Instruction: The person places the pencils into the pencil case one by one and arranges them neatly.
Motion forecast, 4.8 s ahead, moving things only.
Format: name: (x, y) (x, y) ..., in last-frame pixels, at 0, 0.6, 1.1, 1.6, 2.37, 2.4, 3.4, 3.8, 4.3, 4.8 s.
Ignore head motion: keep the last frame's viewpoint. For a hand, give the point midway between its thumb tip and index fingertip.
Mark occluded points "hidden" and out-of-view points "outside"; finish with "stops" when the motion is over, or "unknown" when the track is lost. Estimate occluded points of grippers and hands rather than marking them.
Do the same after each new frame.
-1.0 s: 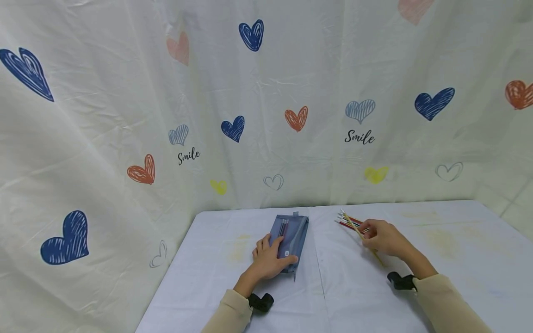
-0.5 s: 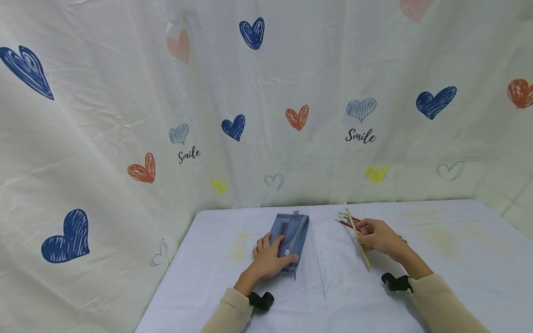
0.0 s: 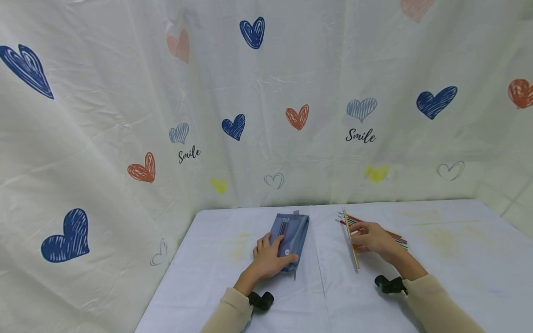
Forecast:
tan-yellow pencil: (351, 240) (343, 243) (336, 246) (329, 248) (312, 252) (311, 252) (302, 249) (298, 248) hidden hidden
right hand: (358, 238) (350, 240) (343, 243) (336, 244) (319, 246) (319, 246) (309, 241) (307, 241) (305, 241) (314, 241)

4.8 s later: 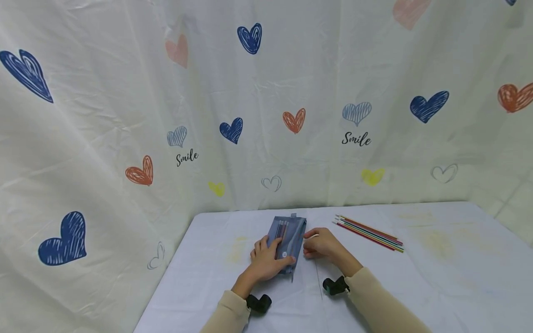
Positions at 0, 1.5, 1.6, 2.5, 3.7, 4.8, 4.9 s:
right hand: (311, 243) (371, 231) (372, 232) (375, 236) (375, 246) (365, 243) (363, 242)

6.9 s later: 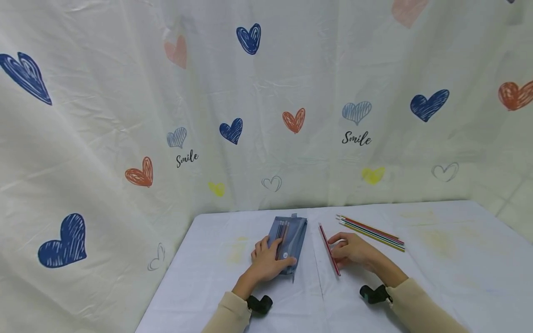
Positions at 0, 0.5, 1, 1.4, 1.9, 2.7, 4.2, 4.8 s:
red pencil: (330, 251) (320, 255) (308, 255) (302, 252) (299, 252) hidden hidden hidden
right hand: (337, 251) (327, 255) (315, 253) (310, 250) (307, 247) (304, 247) (357, 231) (373, 234)

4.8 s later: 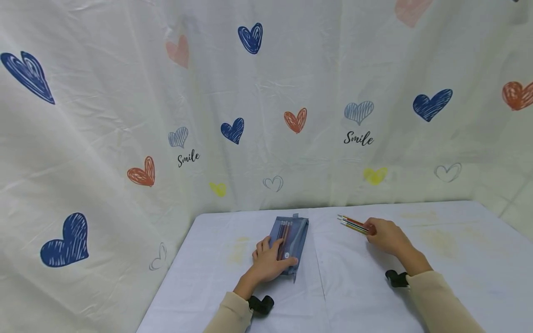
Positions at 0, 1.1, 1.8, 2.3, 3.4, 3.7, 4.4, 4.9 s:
yellow pencil: (368, 235) (368, 240) (368, 242) (366, 236) (346, 241) (342, 245) (338, 250) (333, 253)
right hand: (375, 234) (379, 241) (376, 241) (372, 238) (352, 238) (347, 240) (342, 244) (338, 246)

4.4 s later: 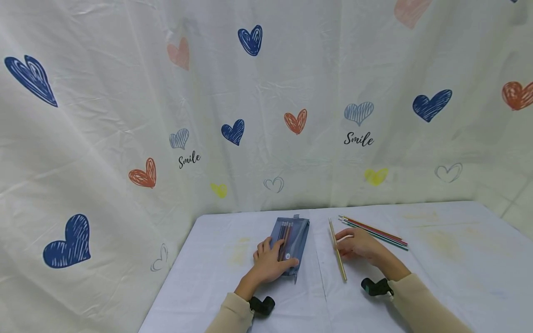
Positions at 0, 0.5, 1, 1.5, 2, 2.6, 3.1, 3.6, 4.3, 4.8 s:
yellow pencil: (338, 251) (334, 253) (329, 257) (319, 263) (308, 256) (301, 252) (299, 258) (298, 265) (298, 265) hidden
right hand: (343, 244) (339, 247) (333, 249) (324, 254) (315, 246) (311, 242) (309, 244) (305, 254) (305, 253) (306, 247)

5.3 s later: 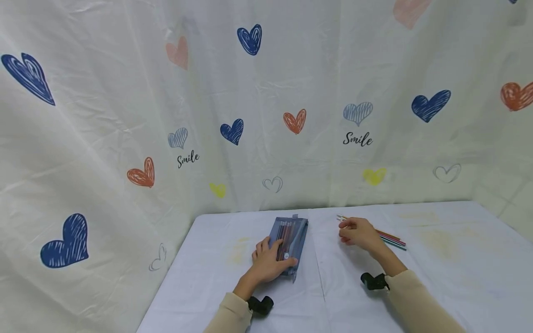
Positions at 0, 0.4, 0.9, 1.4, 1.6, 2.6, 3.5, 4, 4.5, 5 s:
teal pencil: (381, 239) (381, 239) (381, 239) (368, 236) (368, 239) (360, 238) (349, 238) (346, 239) (344, 241) (339, 245)
right hand: (347, 231) (372, 228) (379, 234) (381, 236) (381, 239) (367, 236) (357, 233) (354, 235) (351, 237) (346, 240)

